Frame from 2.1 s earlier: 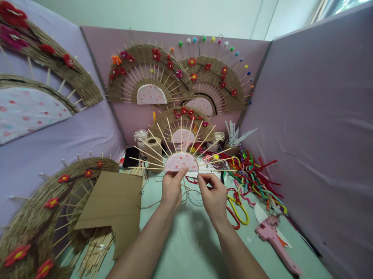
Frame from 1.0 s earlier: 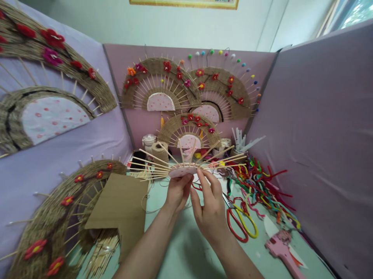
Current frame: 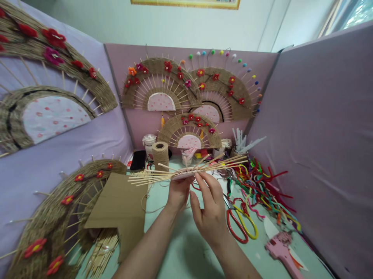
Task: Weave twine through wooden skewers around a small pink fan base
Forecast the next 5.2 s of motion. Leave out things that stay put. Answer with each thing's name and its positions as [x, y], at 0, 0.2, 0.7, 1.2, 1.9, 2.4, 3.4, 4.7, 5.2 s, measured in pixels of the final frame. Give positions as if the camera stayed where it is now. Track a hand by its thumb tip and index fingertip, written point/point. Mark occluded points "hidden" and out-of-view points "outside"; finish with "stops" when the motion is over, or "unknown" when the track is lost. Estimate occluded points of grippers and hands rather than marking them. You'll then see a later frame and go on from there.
small pink fan base with wooden skewers: [184, 174] [184, 174] [184, 174] [182, 174] [183, 173] [182, 174] [186, 165] [207, 167] [207, 170]
loose strand of jute twine: [189, 201] [189, 201] [188, 199] [185, 200] [185, 200] [185, 200] [196, 196] [199, 204] [197, 204]
left hand: [195, 176]/[192, 170] [196, 176]/[193, 169] [194, 175]/[192, 169] [192, 174]/[190, 168] [193, 173]/[191, 168] [193, 174]/[191, 169] [189, 171]/[188, 170] [209, 187]/[206, 179] [188, 168]/[195, 174]
right hand: [195, 192]/[197, 173] [195, 193]/[197, 173] [197, 193]/[198, 175] [191, 191]/[191, 174] [192, 189]/[191, 174] [191, 189]/[190, 174] [202, 183]/[205, 178] [218, 172]/[215, 169] [219, 176]/[215, 173]

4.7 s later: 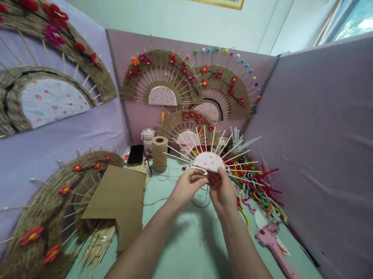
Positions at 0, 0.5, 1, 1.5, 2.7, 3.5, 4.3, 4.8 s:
small pink fan base with wooden skewers: [208, 161] [208, 164] [202, 167] [212, 163] [198, 162] [195, 164] [168, 161] [167, 160]
loose strand of jute twine: [199, 195] [198, 195] [196, 196] [200, 192] [200, 194] [199, 191] [174, 186] [176, 182]
left hand: [210, 179]/[206, 173] [190, 161]/[196, 167] [200, 169]/[200, 167] [194, 170]/[197, 177] [197, 175]/[196, 156] [198, 173]/[197, 159] [163, 162]/[167, 157] [162, 161]/[166, 158]
right hand: [219, 166]/[215, 164] [218, 170]/[215, 168] [212, 173]/[208, 168] [221, 169]/[219, 169] [204, 176]/[203, 177] [200, 164]/[201, 163] [175, 162]/[174, 158] [176, 158]/[177, 156]

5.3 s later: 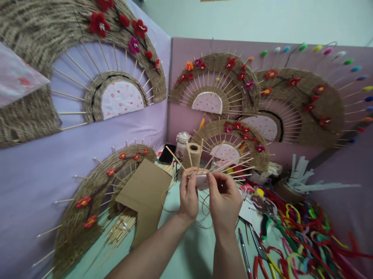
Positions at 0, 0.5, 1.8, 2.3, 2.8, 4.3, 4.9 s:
small pink fan base with wooden skewers: [199, 176] [198, 175] [217, 173] [220, 176] [223, 180] [231, 188] [231, 189]
pink hot glue gun: outside outside outside outside outside [264, 261] [264, 262]
loose strand of jute twine: [203, 208] [203, 209] [205, 217] [213, 221] [220, 224] [173, 214] [172, 216]
left hand: [192, 173]/[197, 171] [197, 172]/[197, 172] [213, 183]/[214, 168] unknown
right hand: [210, 175]/[211, 176] [210, 175]/[210, 176] [205, 250]/[209, 223] outside outside [248, 252]/[247, 238] [247, 254]/[247, 245]

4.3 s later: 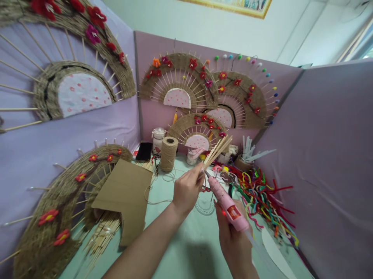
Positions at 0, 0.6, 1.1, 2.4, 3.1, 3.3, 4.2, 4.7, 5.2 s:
small pink fan base with wooden skewers: [203, 167] [204, 167] [204, 168] [206, 172] [207, 172] [208, 172] [205, 168] [206, 169] [211, 171]
pink hot glue gun: [227, 205] [227, 206] [227, 206] hidden [238, 201] [238, 201] [276, 223] [276, 256] [297, 264]
loose strand of jute twine: [159, 201] [158, 203] [158, 203] [161, 200] [162, 200] [162, 200] [196, 198] [198, 201] [201, 200]
left hand: [202, 175]/[204, 164] [203, 176]/[204, 165] [202, 175]/[204, 165] [210, 177]/[210, 167] [211, 178]/[210, 167] [210, 178]/[209, 166] [205, 175]/[206, 164] [201, 176]/[212, 166] [206, 179]/[216, 169]

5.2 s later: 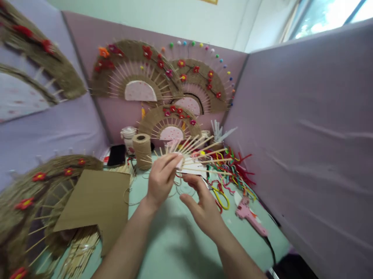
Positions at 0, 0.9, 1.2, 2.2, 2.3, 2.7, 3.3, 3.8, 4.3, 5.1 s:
small pink fan base with wooden skewers: [180, 159] [181, 158] [180, 159] [164, 152] [164, 153] [165, 158] [164, 161] [161, 157] [164, 160] [160, 157]
pink hot glue gun: [248, 213] [244, 218] [247, 212] [239, 210] stops
loose strand of jute twine: [174, 188] [182, 183] [181, 183] [172, 185] [172, 185] [173, 184] [171, 184] [177, 175] [176, 146] [170, 167]
left hand: [176, 168]/[184, 156] [178, 165]/[184, 154] [178, 165]/[184, 155] [161, 160]/[166, 150] [162, 161]/[165, 149] [164, 161]/[165, 152] [161, 157]/[164, 157] [159, 159]/[160, 156] [165, 163]/[166, 161] [157, 160]/[160, 156]
right hand: [184, 194]/[186, 181] [248, 227]/[253, 228] [251, 221]/[256, 224] [180, 164]/[181, 168] [180, 161]/[181, 166] [178, 155]/[179, 161] [172, 158]/[173, 164] [189, 161]/[190, 161] [195, 143]/[190, 139] [175, 165]/[176, 170]

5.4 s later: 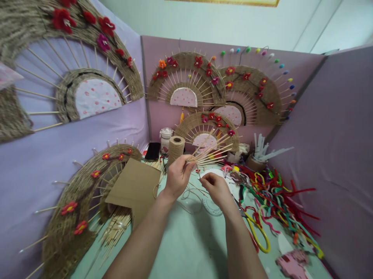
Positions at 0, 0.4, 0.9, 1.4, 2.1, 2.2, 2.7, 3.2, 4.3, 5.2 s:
small pink fan base with wooden skewers: [195, 160] [195, 159] [197, 161] [184, 159] [190, 162] [191, 162] stops
loose strand of jute twine: [199, 175] [199, 180] [201, 177] [191, 181] [192, 198] [192, 197] [195, 197] [194, 197] [191, 196] [188, 188]
left hand: [194, 163]/[195, 159] [193, 161]/[193, 157] [199, 163]/[198, 156] [179, 153]/[166, 143] [190, 158]/[183, 153] [190, 158]/[184, 154] [195, 161]/[189, 158] [190, 160]/[190, 160] [187, 161]/[187, 162] [189, 162]/[184, 155]
right hand: [200, 177]/[202, 183] [211, 171]/[211, 172] [206, 164]/[206, 167] [199, 169]/[199, 166] [190, 169]/[191, 156] [189, 170]/[191, 155] [193, 169]/[192, 156] [192, 169]/[190, 159] [189, 170]/[187, 159] [190, 168]/[194, 157]

